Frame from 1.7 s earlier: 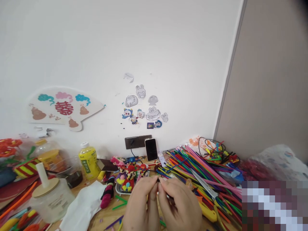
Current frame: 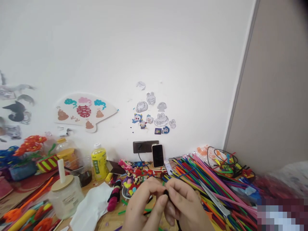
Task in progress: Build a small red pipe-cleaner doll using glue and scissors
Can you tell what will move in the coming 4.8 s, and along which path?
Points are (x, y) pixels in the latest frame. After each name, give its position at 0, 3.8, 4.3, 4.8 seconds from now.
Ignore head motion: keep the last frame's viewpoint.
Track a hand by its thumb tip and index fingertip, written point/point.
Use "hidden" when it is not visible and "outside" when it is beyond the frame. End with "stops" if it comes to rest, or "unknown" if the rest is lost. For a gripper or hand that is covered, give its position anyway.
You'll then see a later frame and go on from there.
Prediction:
black pipe cleaner: (166, 193) hidden hidden outside
right hand: (170, 187)/(167, 200) outside outside outside

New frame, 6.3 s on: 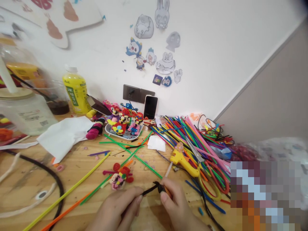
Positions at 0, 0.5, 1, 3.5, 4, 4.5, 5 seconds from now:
black pipe cleaner: (149, 191) (150, 190) (149, 191) hidden hidden (132, 173) (127, 173)
orange lighter with black top: (162, 190) (163, 188) (162, 190) (158, 200) stops
scissors with red and yellow handles: (200, 158) (200, 158) (200, 158) (205, 159) (211, 158) (179, 170) (162, 188)
left hand: (139, 199)/(146, 199) (141, 199)/(146, 205) (140, 199)/(144, 206) unknown
right hand: (160, 192)/(157, 201) (162, 191)/(158, 199) (160, 193)/(159, 202) (207, 164)/(205, 160) (213, 163)/(218, 152) (184, 184)/(176, 163) (162, 211)/(159, 185)

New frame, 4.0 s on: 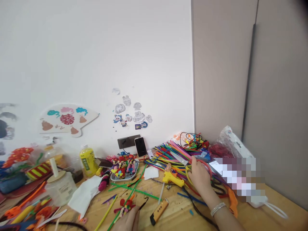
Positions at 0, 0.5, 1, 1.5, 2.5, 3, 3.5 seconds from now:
black pipe cleaner: hidden (133, 199) (131, 200) (131, 202) (141, 221) outside outside
scissors with red and yellow handles: (189, 166) (163, 183) (157, 202) (157, 204) (155, 211) (156, 207) (160, 224)
right hand: (193, 170)/(193, 159) (169, 194)/(160, 180) (159, 220)/(154, 202) (158, 223)/(154, 206) (158, 226)/(154, 206) (163, 217)/(157, 206) (171, 223)/(168, 224)

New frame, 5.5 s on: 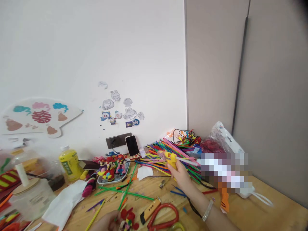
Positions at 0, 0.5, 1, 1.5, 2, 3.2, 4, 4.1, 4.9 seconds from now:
yellow hot glue gun: (171, 160) (157, 173) (156, 176) (150, 194) (148, 197) (148, 198) (152, 191) (149, 192) (146, 193)
small red pipe-cleaner doll: hidden hidden (130, 210) (118, 207) (120, 210) (120, 210) (118, 207) (119, 207) (121, 210)
right hand: (168, 163)/(167, 162) (160, 183)/(158, 172) (156, 183)/(156, 179) (154, 196)/(154, 204) (152, 200)/(152, 209) (152, 201)/(151, 205) (167, 195)/(157, 184) (162, 193)/(153, 187) (117, 226)/(120, 229)

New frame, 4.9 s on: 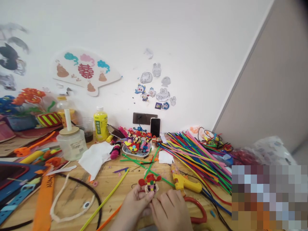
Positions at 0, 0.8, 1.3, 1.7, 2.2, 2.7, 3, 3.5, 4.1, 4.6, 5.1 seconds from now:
yellow hot glue gun: (183, 182) (183, 182) (183, 182) (183, 182) (183, 182) (183, 182) (183, 182) (183, 182) (183, 182) (183, 182) (179, 177)
small red pipe-cleaner doll: (150, 184) (155, 188) (156, 189) (156, 189) (156, 189) (156, 190) (156, 190) (156, 190) (157, 188) (151, 186) (153, 180)
left hand: (155, 192)/(152, 190) (159, 198)/(158, 194) (159, 200)/(159, 196) (159, 201)/(159, 192) (158, 202)/(160, 192) (158, 201)/(160, 191) (159, 203)/(161, 191) (159, 203)/(161, 191) (157, 195)/(158, 196) (158, 195)/(157, 190) (153, 188)/(152, 185)
right hand: (154, 200)/(153, 203) (168, 190)/(166, 194) (167, 192)/(164, 195) (167, 194)/(166, 194) (166, 192)/(164, 191) (164, 196)/(162, 196) (165, 197)/(163, 195) (165, 196)/(163, 196) (164, 199)/(163, 196) (174, 180)/(171, 185) (181, 189)/(175, 188)

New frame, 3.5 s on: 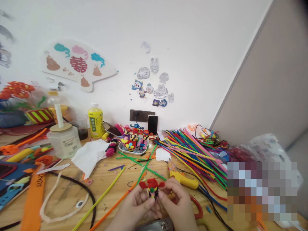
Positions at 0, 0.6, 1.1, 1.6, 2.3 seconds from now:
yellow hot glue gun: (180, 178) (180, 178) (180, 178) (176, 174) (186, 176)
small red pipe-cleaner doll: (152, 188) (153, 185) (148, 184) (150, 178) (139, 180)
left hand: (155, 201)/(157, 189) (153, 193)/(155, 193) (154, 193)/(153, 188) (149, 185)/(148, 183) (132, 175)/(135, 172)
right hand: (161, 193)/(159, 194) (161, 196)/(160, 193) (171, 177)/(168, 182) (177, 186)/(171, 185) (179, 190)/(172, 194)

